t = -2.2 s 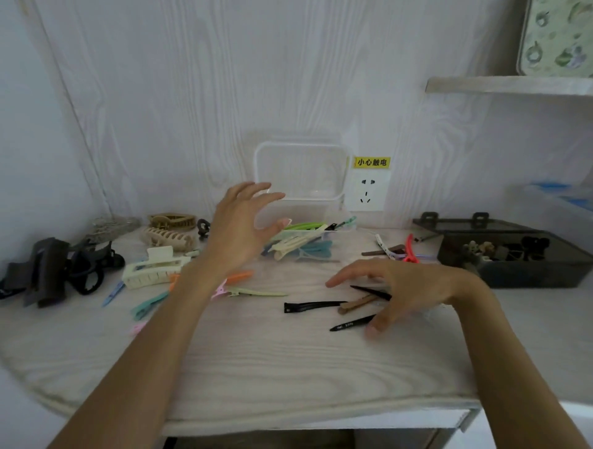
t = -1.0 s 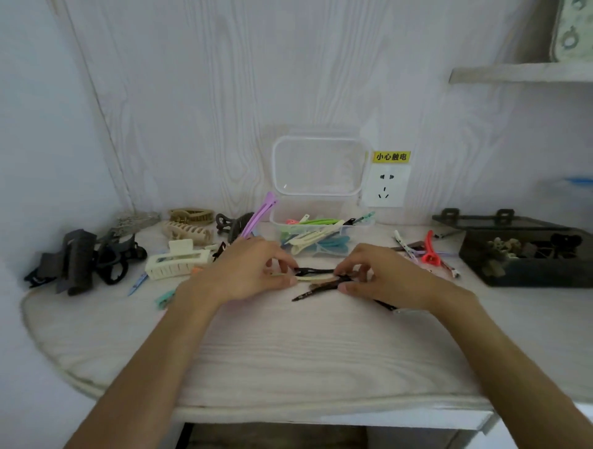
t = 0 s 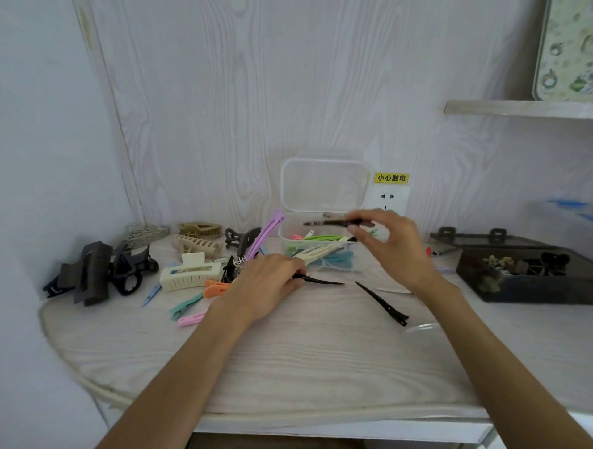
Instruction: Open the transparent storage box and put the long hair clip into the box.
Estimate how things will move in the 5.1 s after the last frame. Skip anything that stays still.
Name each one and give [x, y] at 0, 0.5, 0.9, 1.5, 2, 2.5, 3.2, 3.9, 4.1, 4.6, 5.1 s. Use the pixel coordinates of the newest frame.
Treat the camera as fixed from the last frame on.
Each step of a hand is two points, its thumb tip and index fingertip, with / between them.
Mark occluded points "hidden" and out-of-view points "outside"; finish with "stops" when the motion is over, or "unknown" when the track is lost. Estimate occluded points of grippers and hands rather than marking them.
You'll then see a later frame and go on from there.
long black alligator clip: [318, 280] [317, 217] hidden hidden hidden hidden hidden hidden hidden hidden hidden
tan long hair clip: [343, 217] [339, 228] [335, 236] [335, 236] hidden hidden hidden hidden hidden hidden hidden
curved black long clip: [382, 304] [382, 304] [339, 297] [355, 224] hidden hidden hidden hidden hidden hidden hidden
pale green long clip: [308, 293] [303, 293] [303, 293] [337, 214] [307, 232] [307, 232] [307, 232] [307, 232] hidden hidden hidden
long purple sectioning clip: [263, 235] [266, 232] [268, 230] [321, 204] [331, 239] [331, 239] [331, 239] [331, 239] hidden hidden hidden
long orange hair clip: [217, 289] [217, 289] [217, 289] [217, 289] [217, 289] [279, 308] [304, 279] [311, 256] [321, 216] [314, 235] [314, 235]
long pink sectioning clip: [195, 319] [195, 319] [195, 319] [195, 319] [195, 319] [284, 308] [319, 284] [322, 261] [330, 220] [320, 245] [320, 245]
clear curved hair clip: [422, 328] [422, 328] [422, 328] [422, 328] [422, 328] [439, 310] [369, 295] hidden hidden hidden hidden
long white hair clips: [394, 291] [394, 291] [394, 291] [394, 291] [394, 291] [394, 291] [335, 301] [338, 301] [338, 301] [351, 215] [291, 234]
left hand: [306, 276]/[307, 269] [305, 222]/[303, 214] [263, 239]/[254, 240] [294, 208]/[298, 192] [253, 287]/[265, 263] [291, 313]/[288, 296] [310, 290]/[301, 279] [301, 267]/[311, 246] [311, 226]/[315, 210] [302, 233]/[302, 233] [149, 251]/[154, 244]
right hand: [351, 228]/[345, 214] [366, 253]/[368, 248] [329, 300]/[324, 298] [347, 223]/[342, 214] [368, 249]/[353, 249] [413, 322]/[394, 297] [355, 300]/[358, 293] [369, 257]/[358, 257] [355, 306]/[334, 285] [365, 223]/[357, 211] [280, 235]/[280, 228]

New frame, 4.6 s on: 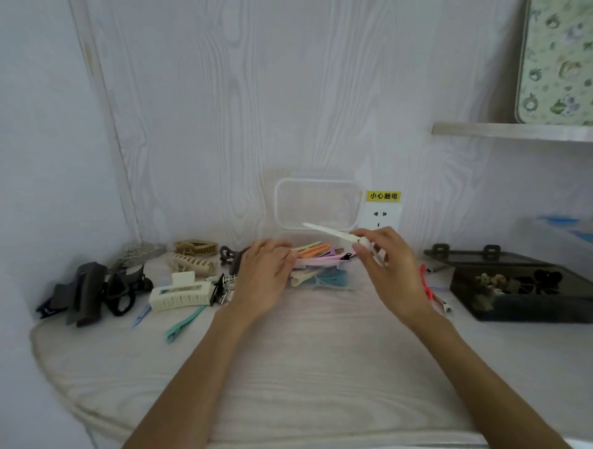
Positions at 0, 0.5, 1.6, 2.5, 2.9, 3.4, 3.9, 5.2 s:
long white hair clips: [341, 235] [283, 253] [306, 247] [306, 247] [306, 247] [306, 247] [306, 247] hidden
slim blue hair clip: [143, 315] hidden [281, 233] hidden hidden hidden hidden hidden
long teal hair clip: [185, 323] [185, 323] [325, 235] hidden hidden hidden hidden hidden
light blue thin hair clip: [257, 274] [257, 274] [257, 274] [236, 270] [245, 286] [260, 293] [261, 294] [321, 242]
black open-loop long clip: [218, 290] [218, 290] hidden [213, 296] [238, 298] [241, 302] [230, 302] [274, 204]
silver butterfly claw clip: [228, 287] [228, 287] [228, 287] [228, 287] [228, 287] [228, 287] [231, 317] [234, 315]
left hand: [295, 252]/[296, 251] [142, 271]/[148, 264] [266, 236]/[266, 238] [214, 275]/[208, 275] [229, 284]/[209, 287] [229, 285]/[227, 290] [228, 305]/[233, 296] [269, 208]/[262, 208]
right hand: [356, 242]/[348, 230] [272, 255]/[272, 247] [337, 236]/[329, 231] [250, 289]/[245, 284] [262, 293]/[244, 283] [265, 300]/[253, 288] [275, 291]/[273, 290] [335, 239]/[327, 235]

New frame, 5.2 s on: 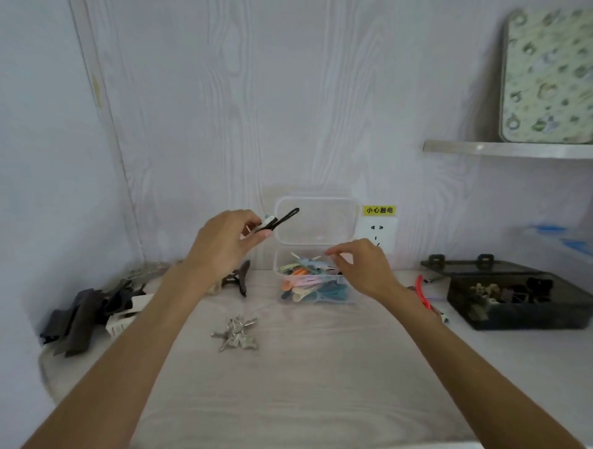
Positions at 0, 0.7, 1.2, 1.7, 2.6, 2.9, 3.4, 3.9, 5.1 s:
black open-loop long clip: [275, 223] [323, 264] hidden hidden hidden hidden hidden hidden hidden
long red hair clip: [421, 292] [416, 292] [412, 292] [414, 285] [320, 263] stops
lavender slim hair clip: [407, 313] [407, 313] [405, 316] [352, 248] hidden hidden hidden hidden hidden
white patterned slim clip: [387, 297] [387, 297] [387, 297] [387, 297] [387, 297] [387, 297] [395, 315] [383, 258] hidden
dark brown slim clip: [389, 298] [389, 298] [389, 298] [389, 298] [389, 298] [389, 298] [395, 322] [383, 261] hidden
pink checked slim clip: [440, 313] [440, 313] [440, 313] [440, 313] [440, 313] [440, 313] [422, 310] [425, 311] hidden
left hand: [270, 228]/[263, 227] [321, 258]/[323, 249] [394, 316]/[401, 303] [342, 251]/[343, 250] [372, 273]/[371, 276] [373, 314]/[391, 286] [384, 310]/[388, 301] [370, 262]/[377, 254] [291, 257]/[302, 248]
right hand: [334, 254]/[326, 250] [364, 251]/[355, 254] [416, 301]/[403, 293] [423, 293]/[414, 282] [359, 277]/[352, 281] [400, 284]/[389, 282] [439, 311]/[430, 308] [422, 311]/[408, 295] [388, 291]/[384, 289]

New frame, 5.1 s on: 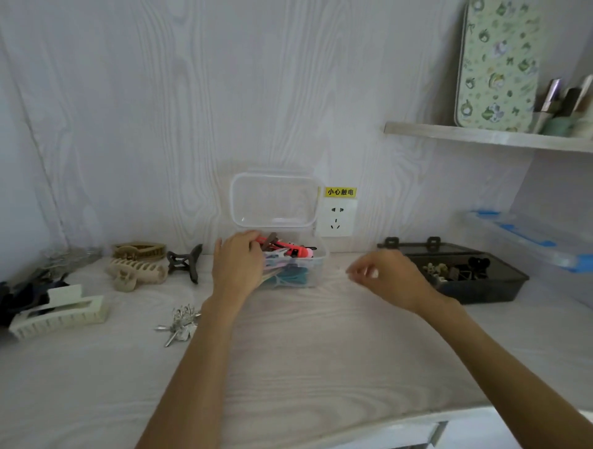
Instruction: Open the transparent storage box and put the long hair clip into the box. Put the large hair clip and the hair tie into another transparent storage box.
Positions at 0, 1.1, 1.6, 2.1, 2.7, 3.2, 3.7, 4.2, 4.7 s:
smoky hinged box of small clips: [461, 276] [455, 279] [449, 277] [440, 292] [434, 292] [434, 292] [434, 292] [415, 298] [406, 262]
thin silvery hair clip: [388, 261] [388, 261] [388, 261] [388, 261] [390, 260] [384, 241] hidden hidden hidden
thin white hair clip: hidden hidden hidden hidden [418, 268] [437, 231] [280, 231] hidden hidden
left hand: [249, 240]/[261, 231] [417, 282]/[429, 279] [419, 264]/[418, 270] [383, 300]/[377, 310] [381, 241]/[381, 247] [380, 225]/[379, 227] [256, 229]/[259, 218] [377, 287]/[377, 274] [404, 292]/[388, 248]
right hand: [349, 274]/[345, 272] [474, 284]/[459, 279] [477, 280]/[458, 285] [510, 259]/[482, 264] [436, 272]/[426, 264] [442, 231]/[439, 233] [302, 231]/[300, 214] [452, 271]/[456, 254] [553, 229]/[568, 289]

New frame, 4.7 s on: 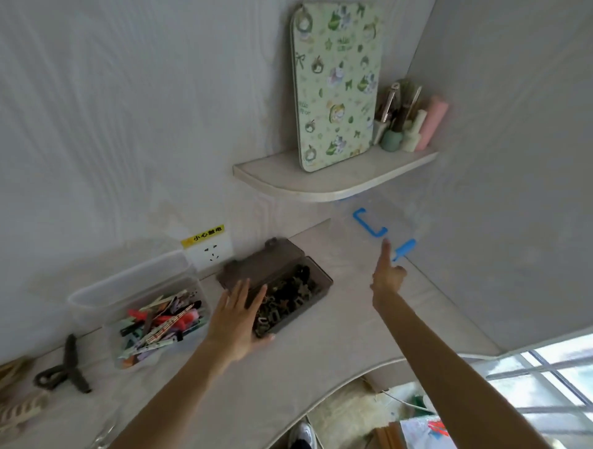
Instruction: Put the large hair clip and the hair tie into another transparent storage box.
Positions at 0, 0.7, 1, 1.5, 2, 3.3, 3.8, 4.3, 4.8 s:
clear storage box with blue latches: [371, 232] [386, 272] [384, 281] [379, 282] [377, 275] stops
clear lid with blue handle: [372, 222] [390, 264] [389, 274] [384, 275] [399, 255] [390, 237] stops
silver butterfly claw clip: [103, 446] [103, 446] [103, 446] [103, 446] [103, 446] [103, 446] [103, 446] [103, 446] [118, 447]
left hand: [279, 332]/[265, 280] [342, 250]/[330, 253] [352, 250]/[343, 272] [347, 250]/[349, 259] [372, 243]/[373, 234] [355, 238]/[349, 244] [251, 278]/[263, 276] outside/[33, 446] outside
right hand: [382, 239]/[390, 267] [431, 272]/[432, 274] [442, 279]/[433, 283] [440, 288]/[432, 286] [417, 280]/[444, 259] [430, 268]/[442, 254] [288, 301]/[272, 303] [135, 427]/[100, 410] [128, 431]/outside

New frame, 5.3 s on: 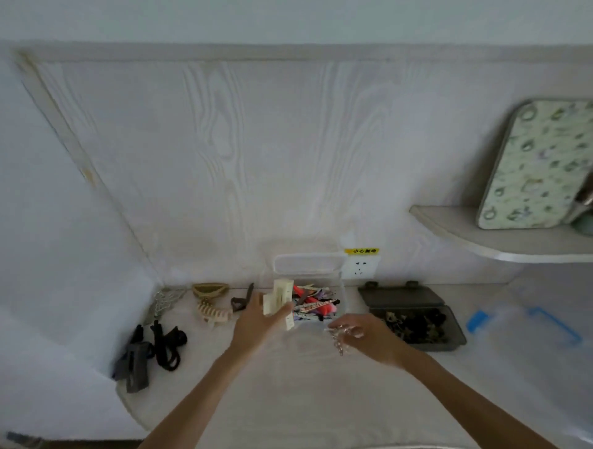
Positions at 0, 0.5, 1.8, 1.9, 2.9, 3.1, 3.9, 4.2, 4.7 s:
large cream rectangular claw clip: [280, 302] [520, 321] hidden hidden hidden hidden [506, 361] hidden hidden
silver butterfly claw clip: [342, 335] [592, 366] hidden hidden hidden hidden [556, 399] stops
dark grey rectangular claw clip: [137, 366] [137, 366] [137, 366] [140, 367] [169, 378] [222, 359] [525, 331] [508, 342] [504, 349]
large black looped claw clip: [167, 346] [167, 346] [167, 346] [167, 346] [243, 357] [279, 348] [584, 354] [530, 365] [529, 370]
left hand: [293, 304]/[277, 300] [537, 325]/[512, 324] [168, 338]/[179, 333] [135, 352]/[137, 341] [170, 383]/[165, 370] [226, 353]/[218, 346] [536, 330]/[520, 321] [500, 346]/[497, 348] [447, 318]/[459, 317]
right hand: [339, 339]/[329, 330] [582, 370]/[586, 356] [237, 318]/[230, 323] [206, 329]/[200, 324] [240, 380]/[244, 360] [276, 356]/[281, 349] [567, 355]/[576, 342] [520, 378]/[524, 379] [514, 333]/[498, 329]

